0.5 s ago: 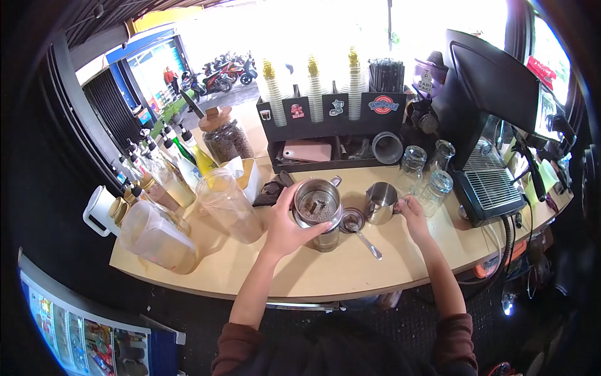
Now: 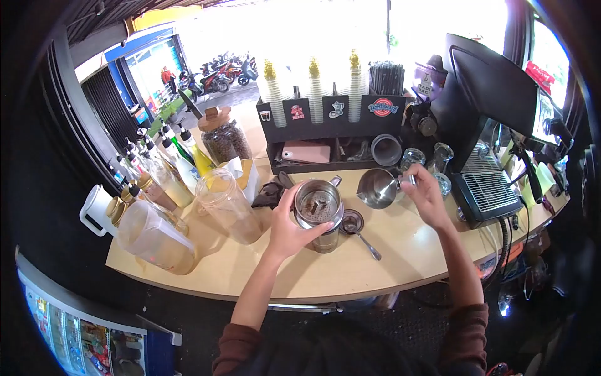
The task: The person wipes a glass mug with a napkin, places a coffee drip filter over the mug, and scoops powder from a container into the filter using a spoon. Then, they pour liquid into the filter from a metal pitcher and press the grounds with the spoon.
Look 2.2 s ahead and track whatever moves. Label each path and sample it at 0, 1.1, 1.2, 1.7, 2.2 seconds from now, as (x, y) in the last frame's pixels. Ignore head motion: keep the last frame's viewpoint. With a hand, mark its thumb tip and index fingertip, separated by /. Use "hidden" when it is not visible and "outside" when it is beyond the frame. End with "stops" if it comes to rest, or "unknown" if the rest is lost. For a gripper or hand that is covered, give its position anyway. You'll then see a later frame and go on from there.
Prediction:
stainless steel pitcher: (378, 188) (331, 160) (329, 160) (323, 157) (345, 166)
right hand: (401, 184)/(405, 183) (338, 160)/(345, 148) (335, 160)/(341, 148) (331, 171)/(316, 159) (352, 163)/(366, 156)

